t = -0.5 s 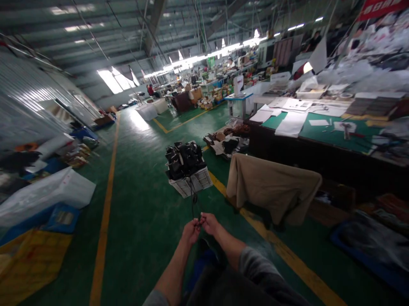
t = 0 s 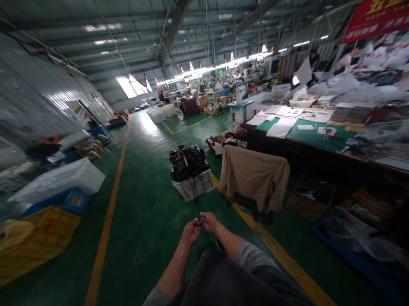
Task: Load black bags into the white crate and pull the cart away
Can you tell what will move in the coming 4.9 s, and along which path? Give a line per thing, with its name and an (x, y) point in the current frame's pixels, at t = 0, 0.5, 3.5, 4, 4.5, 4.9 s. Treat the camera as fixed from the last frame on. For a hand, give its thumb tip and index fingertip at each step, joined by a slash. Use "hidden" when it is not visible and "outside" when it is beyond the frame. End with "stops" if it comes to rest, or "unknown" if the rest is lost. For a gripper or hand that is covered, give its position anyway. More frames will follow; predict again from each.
white crate cart of black bags with pull cord: (192, 174) (192, 210) hidden hidden hidden hidden
left hand: (197, 219)/(197, 218) (207, 296)/(208, 296) unknown
right hand: (199, 212)/(203, 213) (208, 283)/(213, 287) unknown

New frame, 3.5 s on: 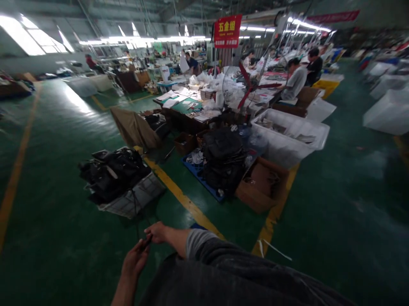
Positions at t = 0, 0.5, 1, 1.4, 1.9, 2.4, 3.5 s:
white crate cart of black bags with pull cord: (123, 185) (179, 189) (240, 237) (296, 258) (381, 237) outside outside
left hand: (145, 240)/(147, 234) (214, 242)/(215, 238) (289, 297)/(291, 293) outside outside outside outside
right hand: (141, 220)/(145, 225) (207, 228)/(213, 231) (273, 277)/(284, 279) outside outside outside outside

